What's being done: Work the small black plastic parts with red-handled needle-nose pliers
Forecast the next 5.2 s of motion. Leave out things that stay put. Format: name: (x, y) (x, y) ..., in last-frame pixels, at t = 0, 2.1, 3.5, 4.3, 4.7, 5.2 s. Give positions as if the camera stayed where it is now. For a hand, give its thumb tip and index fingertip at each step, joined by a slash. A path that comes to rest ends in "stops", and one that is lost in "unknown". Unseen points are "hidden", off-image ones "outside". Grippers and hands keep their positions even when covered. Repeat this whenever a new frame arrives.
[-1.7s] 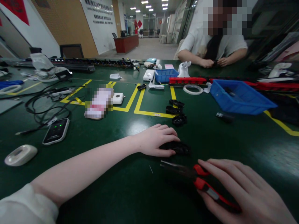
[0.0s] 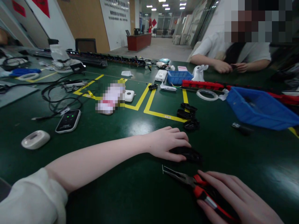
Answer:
red-handled needle-nose pliers: (197, 184) (248, 168) (248, 168) (277, 158) (266, 159) (236, 160)
small black plastic part: (188, 155) (185, 155) (195, 144) (231, 135) stops
left hand: (185, 159)/(190, 148) (185, 161)/(192, 150) (183, 149)/(198, 135) (184, 149)/(197, 132) (185, 149)/(196, 132) (183, 138)/(189, 120)
right hand: (203, 197)/(198, 174) (260, 173)/(255, 158) (259, 177)/(258, 158) (289, 167)/(286, 152) (273, 169)/(279, 151) (243, 167)/(242, 148)

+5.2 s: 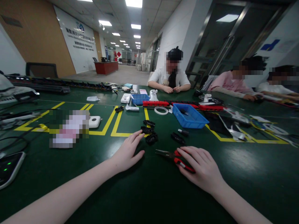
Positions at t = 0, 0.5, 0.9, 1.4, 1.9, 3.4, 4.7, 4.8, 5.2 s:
small black plastic part: (151, 139) (153, 141) (137, 164) (143, 168) (142, 169) (141, 168) (136, 179) (136, 179) (139, 185)
left hand: (143, 150)/(146, 134) (149, 147)/(152, 143) (138, 172)/(140, 164) (133, 171)/(138, 170) (134, 172)/(137, 172) (137, 172)/(139, 166) (140, 194)/(143, 172) (140, 194)/(142, 173) (137, 188)/(150, 170)
right hand: (182, 161)/(176, 147) (183, 162)/(177, 149) (181, 163)/(176, 150) (180, 163)/(175, 151) (179, 163)/(174, 151) (179, 163)/(173, 149) (145, 175)/(143, 176) (147, 174)/(144, 176) (147, 182)/(142, 180)

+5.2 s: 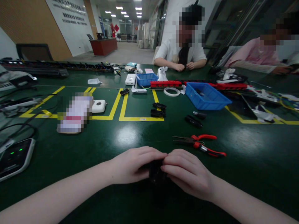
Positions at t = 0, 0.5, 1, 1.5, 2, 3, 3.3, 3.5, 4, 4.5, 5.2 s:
small black plastic part: (157, 171) (162, 154) (152, 136) (150, 137) (154, 149) (159, 160) (159, 164) (156, 162) (158, 171) (165, 176) (162, 186)
thin metal pin: hidden hidden (159, 164) (166, 160) (174, 159) (163, 156) (162, 163) (162, 164) (165, 170) (172, 172) hidden
left hand: (157, 175)/(170, 157) (156, 156)/(156, 156) (150, 141)/(148, 139) (146, 130)/(147, 136) (145, 138)/(150, 146) (155, 164)/(159, 158) (154, 167)/(159, 160) (155, 168)/(159, 158) (163, 184)/(162, 165) (171, 192)/(163, 172) (173, 195)/(167, 182)
right hand: (168, 171)/(162, 169) (165, 161)/(161, 161) (162, 159)/(158, 160) (171, 156)/(169, 162) (174, 154)/(179, 162) (171, 154)/(161, 153) (170, 159)/(158, 155) (170, 161)/(157, 152) (171, 170)/(159, 153) (179, 168)/(170, 151) (172, 178)/(156, 150)

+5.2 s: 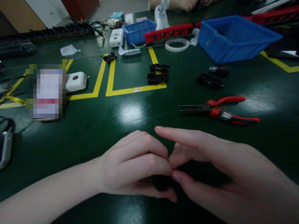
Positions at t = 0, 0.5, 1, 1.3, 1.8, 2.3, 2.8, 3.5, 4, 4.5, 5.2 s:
red-handled needle-nose pliers: (214, 109) (214, 109) (214, 109) (214, 108) (203, 107) (182, 125) (189, 133) (203, 131) (202, 131) (214, 137) (205, 142)
small black plastic part: (162, 181) (159, 154) (155, 134) (146, 125) (147, 124) (142, 124) (147, 126) (147, 129) (148, 132) (152, 132) (157, 135)
left hand: (182, 193)/(172, 174) (164, 153)/(160, 151) (149, 139)/(152, 134) (145, 131)/(144, 127) (145, 131)/(147, 129) (146, 132)/(144, 126) (147, 133)/(147, 128) (150, 137)/(151, 129) (150, 140)/(156, 130) (150, 140)/(157, 132) (152, 144)/(160, 136)
right hand: (180, 163)/(151, 128) (169, 152)/(150, 126) (196, 114)/(184, 98) (214, 115)/(213, 90) (215, 113)/(224, 90) (197, 129)/(200, 101) (202, 140)/(203, 115) (214, 137)/(214, 110) (211, 140)/(206, 117) (226, 145)/(219, 123) (217, 149)/(206, 127)

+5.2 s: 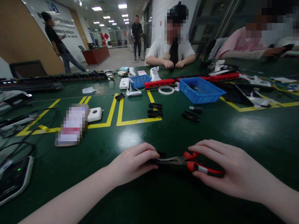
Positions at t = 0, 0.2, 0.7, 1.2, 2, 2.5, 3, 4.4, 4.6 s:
red-handled needle-nose pliers: (189, 162) (189, 162) (189, 162) (183, 158) (182, 157) (187, 152) (184, 154) stops
small black plastic part: (157, 157) (158, 156) (159, 156) (158, 155) (155, 155) (150, 151) (151, 152) (158, 149) (158, 148)
left hand: (154, 165)/(159, 158) (154, 165)/(159, 156) (155, 164)/(162, 158) (153, 162)/(156, 160) (150, 160)/(155, 157) (149, 157)/(152, 155) (152, 158)/(152, 154) (150, 157)/(157, 155) (150, 157)/(157, 155)
right hand: (197, 166)/(189, 151) (197, 167)/(188, 151) (195, 168)/(189, 150) (190, 163)/(183, 148) (186, 163)/(183, 146) (190, 156)/(186, 138) (188, 159)/(183, 141) (188, 163)/(184, 146) (188, 162)/(182, 145)

